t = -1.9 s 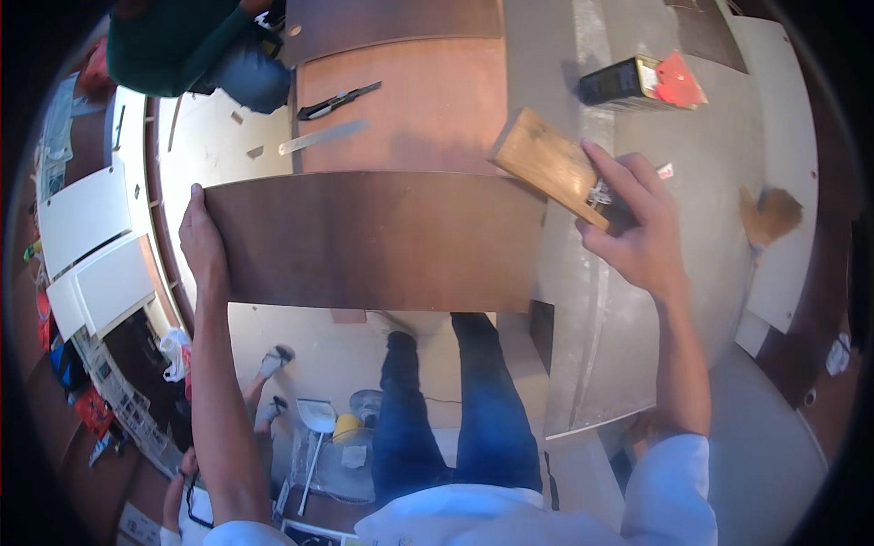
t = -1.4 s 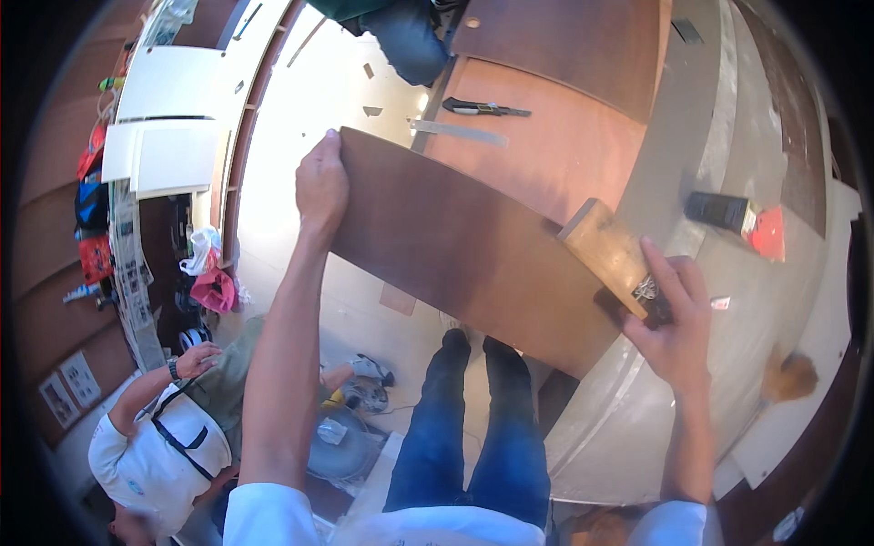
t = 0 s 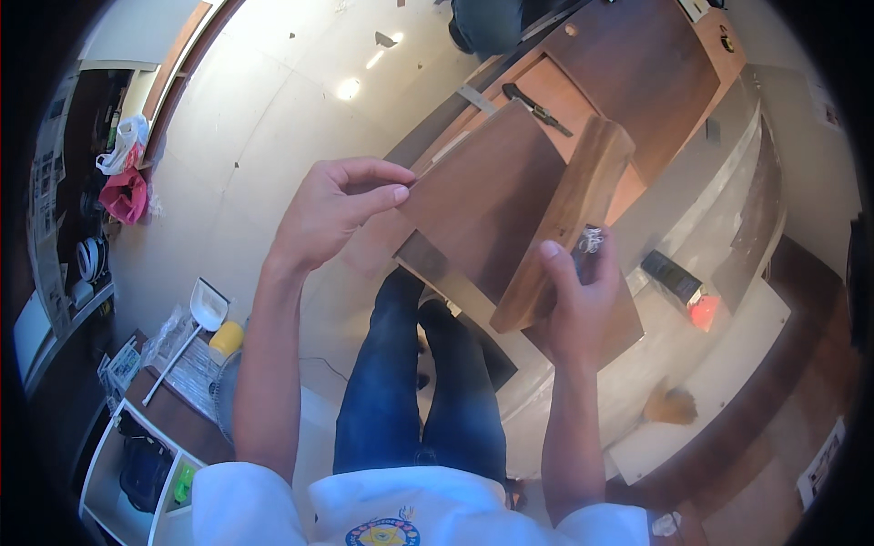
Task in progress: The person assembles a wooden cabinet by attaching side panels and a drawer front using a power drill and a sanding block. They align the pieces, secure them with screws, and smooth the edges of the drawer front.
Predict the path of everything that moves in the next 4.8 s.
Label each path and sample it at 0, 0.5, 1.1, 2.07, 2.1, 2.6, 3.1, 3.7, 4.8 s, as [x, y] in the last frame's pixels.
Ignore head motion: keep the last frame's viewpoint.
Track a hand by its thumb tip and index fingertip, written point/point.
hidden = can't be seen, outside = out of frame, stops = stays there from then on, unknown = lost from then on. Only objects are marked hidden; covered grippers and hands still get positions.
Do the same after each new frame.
brown wood-grain panel: [526, 225] [526, 225] [526, 225] [526, 225] [526, 225] [514, 254] [528, 264] [539, 267] [532, 225]
wooden block hand plane: [567, 225] [537, 229] [530, 237] [396, 208] [398, 200] [427, 140] [439, 115] [460, 108] [269, 199]
left hand: [404, 192]/[411, 176] [395, 264]/[388, 220] [411, 218]/[393, 209] [444, 249]/[385, 168] [441, 238]/[382, 159] [418, 191]/[434, 107] [420, 164]/[446, 89] [448, 148]/[476, 72] [288, 209]/[230, 162]
right hand: [544, 241]/[573, 217] [495, 266]/[544, 232] [529, 271]/[521, 206] [455, 321]/[466, 228] [480, 294]/[493, 211] [558, 141]/[538, 177] [547, 151]/[528, 184] [544, 149]/[526, 191] [521, 143]/[549, 120]

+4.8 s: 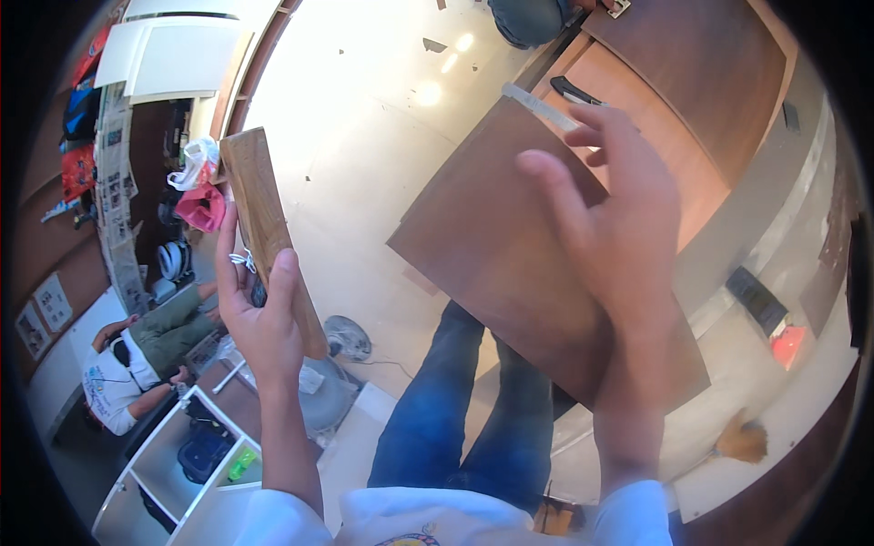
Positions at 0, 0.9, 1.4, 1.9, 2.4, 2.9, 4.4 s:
brown wood-grain panel: [553, 266] [581, 270] [577, 294] [582, 304] [578, 282] [557, 256] [578, 308]
wooden block hand plane: [270, 243] [429, 148] [462, 88] [543, 8] [284, 139] [346, 162] [412, 108]
left hand: [285, 253]/[233, 211] [429, 223]/[396, 122] [473, 145]/[442, 52] [546, 55]/outside [287, 120]/[272, 104] [379, 233]/[289, 155] [429, 165]/[377, 74]
right hand: [530, 156]/[570, 117] [542, 97]/[528, 118] [550, 146]/[554, 181] [546, 149]/[545, 182] [493, 130]/[498, 100] [513, 106]/[518, 116] [541, 130]/[531, 160]

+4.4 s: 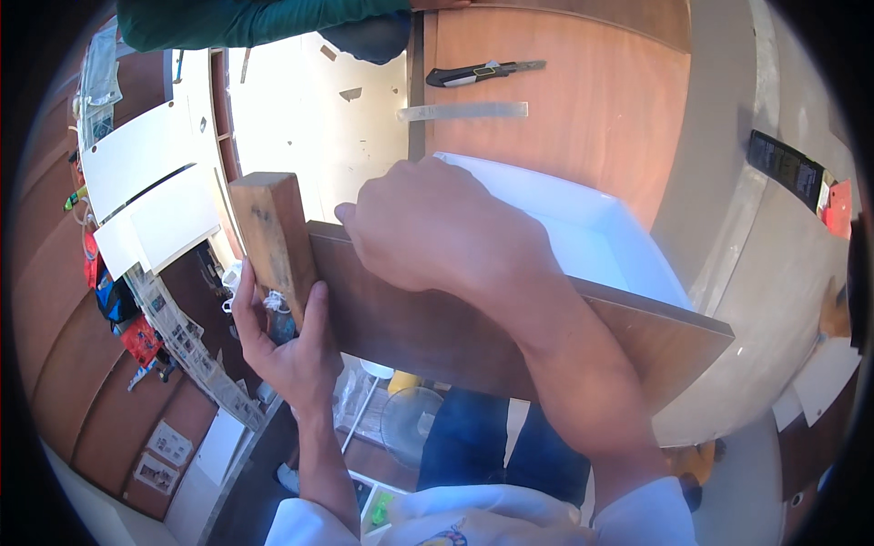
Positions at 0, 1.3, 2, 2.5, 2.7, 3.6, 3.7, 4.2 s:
brown wood-grain panel: [492, 334] [461, 307] [461, 307] [478, 274] [476, 295] [478, 300] [481, 298] [512, 297]
wooden block hand plane: [280, 259] [244, 370] [581, 384] [627, 322] [633, 319] [641, 315] [636, 307] [588, 277]
left hand: [317, 286]/[245, 257] [251, 392]/[242, 337] [496, 498]/[447, 406] [328, 218]/[347, 199] [327, 206]/[349, 202] [339, 208]/[372, 213] [337, 204]/[371, 209] [332, 213]/[353, 208]
right hand: [355, 216]/[385, 227] [318, 133]/[349, 139] [523, 480]/[600, 373] [531, 410]/[633, 287] [529, 405]/[640, 287] [530, 400]/[650, 289] [527, 399]/[648, 287] [522, 377]/[616, 281]

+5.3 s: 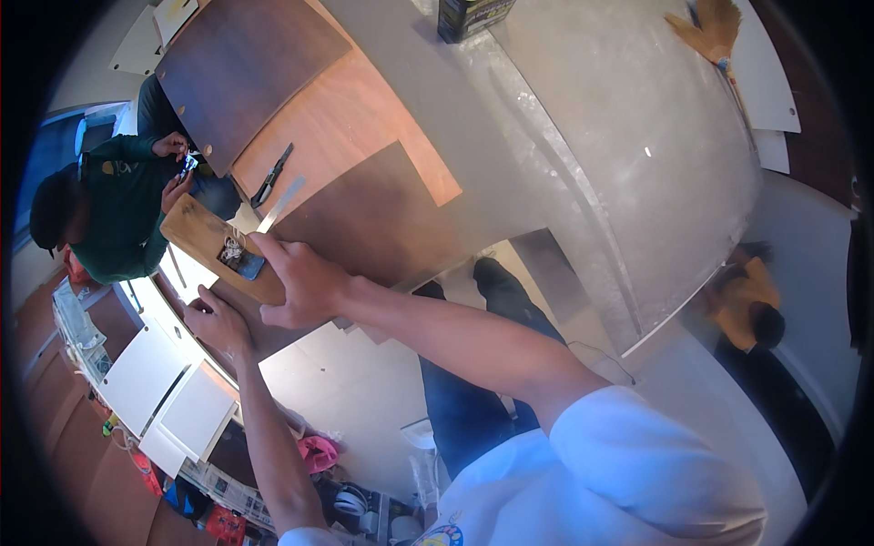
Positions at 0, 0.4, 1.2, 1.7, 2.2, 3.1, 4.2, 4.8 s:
brown wood-grain panel: [321, 235] [338, 245] [338, 245] [338, 245] [338, 245] [335, 255] [353, 259] [361, 258]
wooden block hand plane: [229, 253] [478, 248] [549, 274] [548, 303] [620, 384] [457, 147] [410, 119] [415, 170]
left hand: [200, 286]/[200, 298] [338, 209]/[310, 189] [507, 286]/[509, 264] [523, 328]/[498, 312] [548, 389]/[559, 330] [370, 160]/[343, 172] [358, 205]/[353, 181] [370, 212]/[372, 173]
right hand: [269, 309]/[260, 233] [479, 331]/[498, 258] [579, 335]/[529, 280] [576, 355]/[533, 312] [640, 344]/[597, 341] [415, 121]/[447, 63] [362, 106]/[395, 38] [374, 147]/[389, 74]

